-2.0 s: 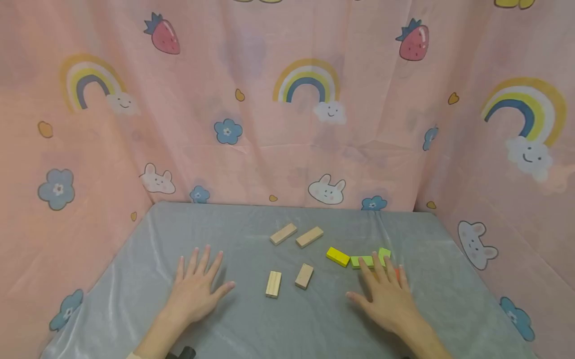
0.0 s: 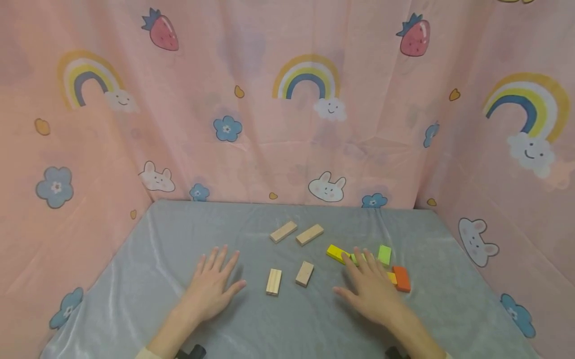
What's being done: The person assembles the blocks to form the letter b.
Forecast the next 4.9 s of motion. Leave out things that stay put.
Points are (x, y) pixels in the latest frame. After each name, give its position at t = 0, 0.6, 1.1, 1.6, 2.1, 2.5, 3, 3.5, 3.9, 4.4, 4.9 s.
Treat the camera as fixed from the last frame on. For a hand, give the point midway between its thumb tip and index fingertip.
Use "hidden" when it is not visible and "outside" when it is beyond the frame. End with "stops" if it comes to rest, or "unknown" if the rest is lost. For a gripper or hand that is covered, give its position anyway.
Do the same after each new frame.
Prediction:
plain wooden block: (274, 281) (274, 281) (274, 281) (274, 281) (274, 281) (274, 281) (275, 281) (276, 284) (279, 297) (283, 307) (282, 308)
left hand: (251, 265) (262, 266) (274, 269) (281, 270) (285, 272) (286, 276) (285, 280) (287, 282) (290, 295) (294, 307) (292, 308)
right hand: (346, 270) (331, 266) (321, 263) (315, 266) (311, 269) stops

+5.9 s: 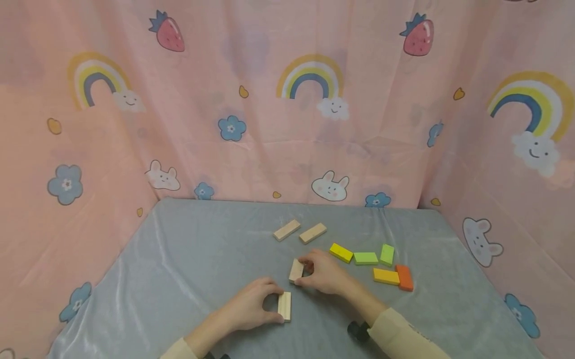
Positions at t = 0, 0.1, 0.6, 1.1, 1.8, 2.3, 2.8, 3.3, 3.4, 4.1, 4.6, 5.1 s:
plain wooden block: (296, 271) (294, 272) (287, 277) stops
right hand: (304, 270) (302, 271) (295, 276) (295, 279) (295, 280) (295, 281) (295, 281) (295, 281) (295, 281) (294, 281) (296, 279) (303, 271)

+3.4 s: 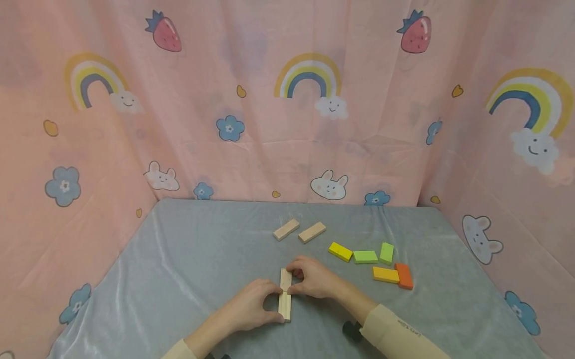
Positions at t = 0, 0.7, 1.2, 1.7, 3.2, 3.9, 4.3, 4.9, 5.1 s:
plain wooden block: (313, 232) (313, 232) (313, 232) (313, 232) (313, 232) (310, 232) (309, 232) (304, 236) (300, 239)
right hand: (294, 280) (294, 280) (295, 278) (302, 271) (319, 222) (318, 230) (318, 231) (313, 235) (308, 236)

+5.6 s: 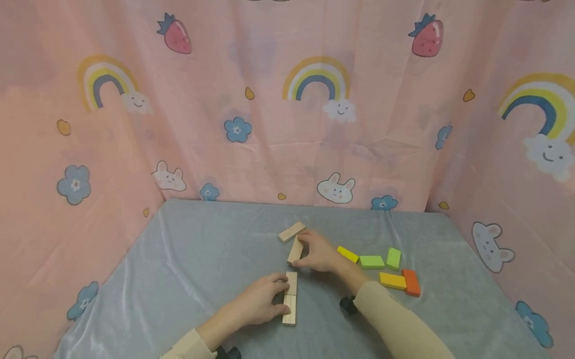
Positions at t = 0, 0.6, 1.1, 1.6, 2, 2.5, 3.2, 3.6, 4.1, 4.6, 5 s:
right hand: (303, 249) (301, 254) (300, 256) (299, 255) (299, 255) (299, 257) (300, 263) stops

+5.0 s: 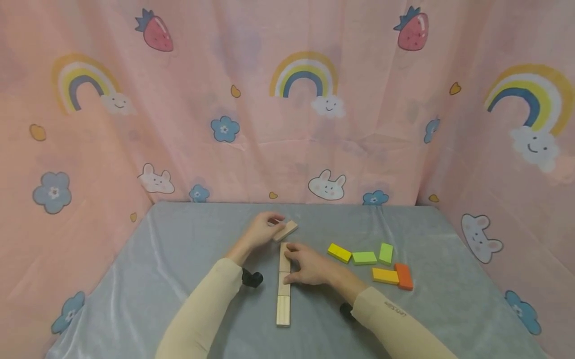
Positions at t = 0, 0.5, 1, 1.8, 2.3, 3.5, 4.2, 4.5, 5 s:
left hand: (293, 221) (300, 223) (302, 225) (291, 233) (289, 227) (295, 227) stops

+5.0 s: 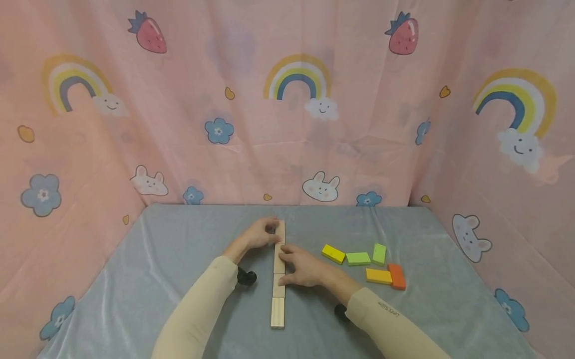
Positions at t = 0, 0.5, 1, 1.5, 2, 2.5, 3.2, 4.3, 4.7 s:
yellow block: (333, 253) (333, 253) (333, 253) (333, 253) (333, 253) (331, 253) (331, 252) (310, 257) (301, 258)
left hand: (289, 229) (287, 233) (285, 241) (286, 253) (288, 260) (288, 262) unknown

